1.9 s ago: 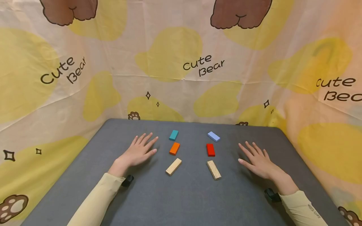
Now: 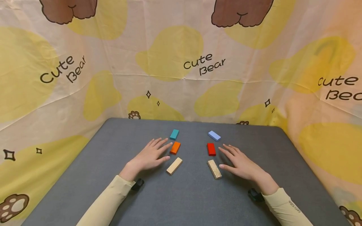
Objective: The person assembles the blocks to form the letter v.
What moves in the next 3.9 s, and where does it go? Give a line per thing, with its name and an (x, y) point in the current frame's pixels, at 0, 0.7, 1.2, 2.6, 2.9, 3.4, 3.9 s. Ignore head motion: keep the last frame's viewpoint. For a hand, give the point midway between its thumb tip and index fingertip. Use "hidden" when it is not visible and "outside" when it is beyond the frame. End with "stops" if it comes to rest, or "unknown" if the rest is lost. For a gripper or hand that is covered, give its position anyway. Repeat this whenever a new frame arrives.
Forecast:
left hand: (168, 151) (171, 154) (172, 156) (175, 159) (175, 160) (174, 163) (174, 165)
right hand: (218, 158) (214, 161) (212, 164) (212, 168) stops

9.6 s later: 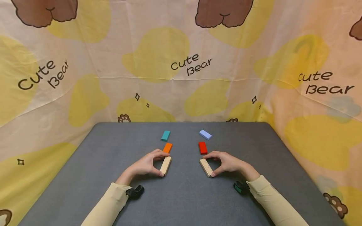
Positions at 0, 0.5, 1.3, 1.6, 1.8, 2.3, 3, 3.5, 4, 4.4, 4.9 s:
plain wooden block: (165, 165) (165, 165) (167, 165) (168, 165) (169, 164) (170, 165) (172, 165) (174, 165) (175, 166) (176, 166) (178, 167)
left hand: (165, 166) (165, 166) (167, 166) (168, 165) (168, 166) (169, 166) (170, 166) (173, 166) (174, 167) (175, 167) (177, 168)

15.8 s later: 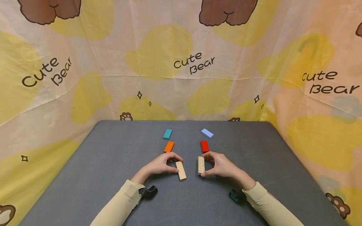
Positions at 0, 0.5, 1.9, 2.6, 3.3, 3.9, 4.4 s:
plain wooden block: (201, 165) (200, 165) (197, 166) (195, 167) (194, 168) stops
right hand: (199, 166) (198, 166) (196, 168) (193, 169) (193, 170) stops

